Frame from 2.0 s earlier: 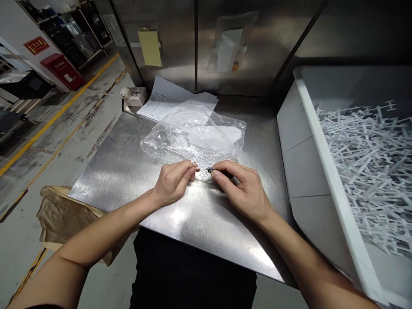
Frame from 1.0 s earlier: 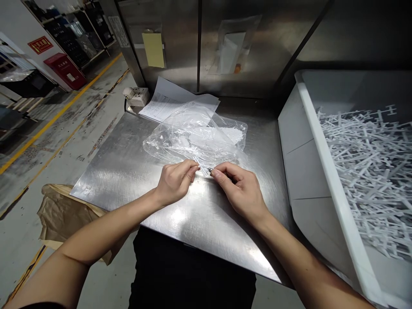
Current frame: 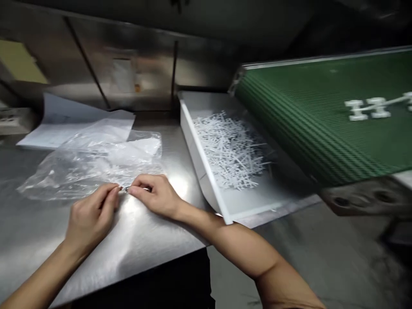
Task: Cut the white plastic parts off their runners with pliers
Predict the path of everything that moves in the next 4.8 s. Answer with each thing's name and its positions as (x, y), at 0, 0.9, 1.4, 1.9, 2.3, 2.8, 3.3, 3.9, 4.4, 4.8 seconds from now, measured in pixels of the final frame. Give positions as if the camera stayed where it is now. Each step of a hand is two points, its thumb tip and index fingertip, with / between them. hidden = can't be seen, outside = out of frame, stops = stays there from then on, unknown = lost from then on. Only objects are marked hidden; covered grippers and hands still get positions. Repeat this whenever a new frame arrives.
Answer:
small metal cutting pliers: (128, 189) (137, 182) (134, 182) (132, 182) (130, 183) (132, 185) (137, 186) (133, 183) (136, 180) (140, 175)
white plastic runner: (122, 189) (27, 249) outside hidden hidden hidden hidden hidden hidden hidden
white plastic runner: (368, 108) (368, 108) (368, 108) (368, 108) (368, 108) (368, 108) (231, 154) (132, 188) (144, 186) (141, 184)
left hand: (119, 190)/(122, 190) (16, 260)/(32, 253) outside outside unknown
right hand: (128, 187)/(134, 195) (138, 183)/(141, 187) unknown

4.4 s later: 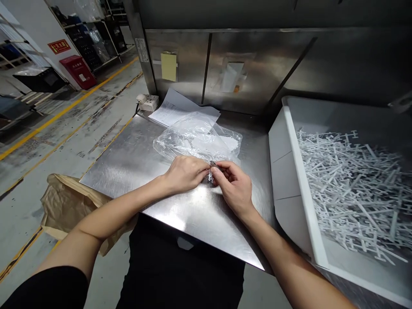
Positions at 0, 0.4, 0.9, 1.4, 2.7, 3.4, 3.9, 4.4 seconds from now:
left hand: (207, 169)/(205, 173) (210, 170)/(207, 174) (210, 173)/(207, 177) (211, 174)/(206, 179) (211, 174)/(205, 180) (209, 174)/(207, 179) (208, 174)/(205, 180) (211, 176)/(205, 182)
right hand: (212, 168)/(212, 166) (216, 166)/(215, 168) (216, 168)/(214, 169) (217, 168)/(214, 169) (217, 166)/(216, 174) stops

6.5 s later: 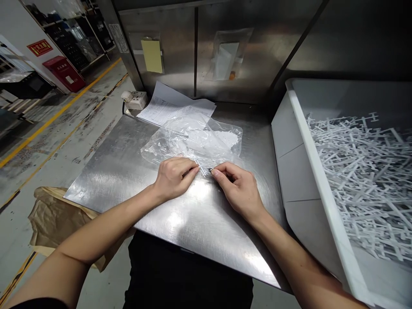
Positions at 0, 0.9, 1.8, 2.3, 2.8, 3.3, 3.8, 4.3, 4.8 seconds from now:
white plastic runner: (203, 169) (200, 170) (205, 172) (209, 177) (209, 179) (210, 180) stops
left hand: (199, 168)/(198, 171) (198, 168)/(196, 174) (202, 172)/(202, 176) (206, 179)/(202, 185) (206, 181)/(203, 186) (207, 182)/(202, 187) (207, 182)/(203, 188) (205, 179)/(201, 186) (203, 179)/(201, 186)

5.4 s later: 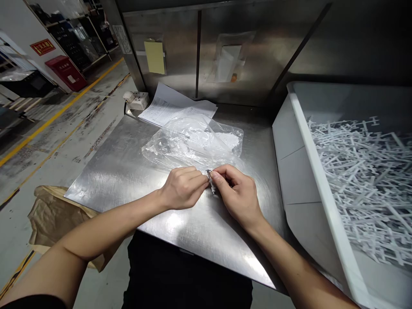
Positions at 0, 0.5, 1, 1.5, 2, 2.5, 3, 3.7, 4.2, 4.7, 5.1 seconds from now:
small metal cutting pliers: (210, 173) (214, 169) (214, 171) (213, 173) (213, 174) (213, 172) (211, 174) (209, 176) (209, 175) (216, 169) (221, 165)
white plastic runner: (211, 183) (206, 174) (205, 171) (206, 173) (204, 173) (205, 172) (204, 172) (202, 171) (203, 171) (207, 173) (208, 173)
left hand: (208, 182)/(204, 187) (203, 175)/(201, 183) (201, 169)/(195, 182) (201, 173)/(195, 184) (200, 173)/(195, 183) (200, 172)/(195, 183) (199, 171)/(197, 180) (199, 170)/(195, 181) (199, 171)/(198, 175) (202, 172)/(199, 183) (201, 173)/(203, 179)
right hand: (212, 172)/(212, 180) (217, 171)/(214, 174) (217, 172)/(214, 175) (216, 174)/(214, 178) (216, 176)/(215, 179) (216, 174)/(212, 177) (214, 172)/(214, 181) (212, 177)/(211, 182) (211, 174)/(211, 183) (219, 169)/(217, 176) (224, 166)/(221, 171)

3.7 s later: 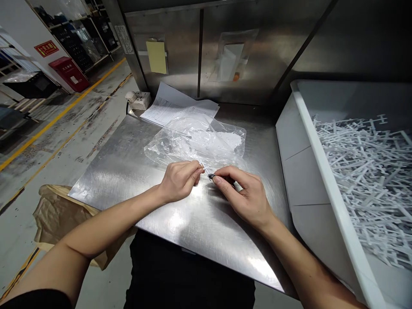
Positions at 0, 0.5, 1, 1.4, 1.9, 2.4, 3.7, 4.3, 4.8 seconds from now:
small metal cutting pliers: (212, 176) (212, 175) (219, 168) (224, 165) (216, 172) (216, 174) (209, 172) (205, 171) (204, 171)
white plastic runner: (205, 171) (206, 170) (210, 173) (211, 172) (74, 200) hidden hidden hidden hidden
left hand: (202, 170)/(197, 180) (201, 170)/(200, 175) (205, 172)/(202, 183) (204, 173)/(206, 178) (76, 203)/(74, 200) (62, 222)/(64, 222) (184, 157)/(187, 159) (213, 163)/(213, 160) unknown
right hand: (215, 176)/(214, 181) (214, 174)/(214, 182) (222, 168)/(220, 175) (228, 166)/(224, 171) (218, 173)/(218, 174) (214, 176)/(215, 177) (210, 174)/(211, 179) (199, 170)/(202, 172) (193, 177)/(199, 172)

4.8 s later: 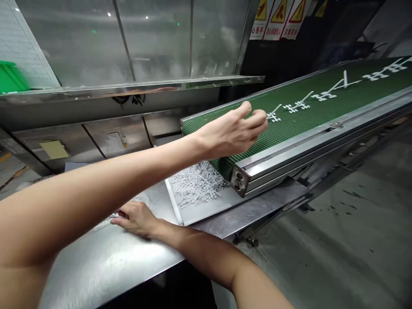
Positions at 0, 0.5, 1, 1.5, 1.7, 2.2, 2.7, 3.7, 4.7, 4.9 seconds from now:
small metal cutting pliers: (118, 214) (117, 213) (125, 202) (130, 199) (126, 203) (124, 206) (121, 209) (122, 210) (121, 211) (120, 213)
white plastic runner: (270, 117) (203, 131) (110, 218) (116, 213) (114, 215) (113, 217) (115, 218) stops
left hand: (243, 137)/(250, 139) (190, 136)/(186, 144) (114, 219)/(117, 220) (119, 217)/(123, 217) (120, 217)/(124, 219) (119, 218)/(118, 229) (119, 221)/(121, 228) (121, 219)/(119, 231) (120, 220)/(121, 229) (119, 220)/(121, 229)
right hand: (109, 224)/(114, 217) (111, 219)/(114, 214) (123, 206)/(125, 205) (129, 200)/(130, 202) (127, 204)/(128, 204) (124, 208)/(124, 208) (122, 210)/(122, 211) (121, 210)/(124, 215) (120, 213)/(122, 212) (119, 216)/(120, 215)

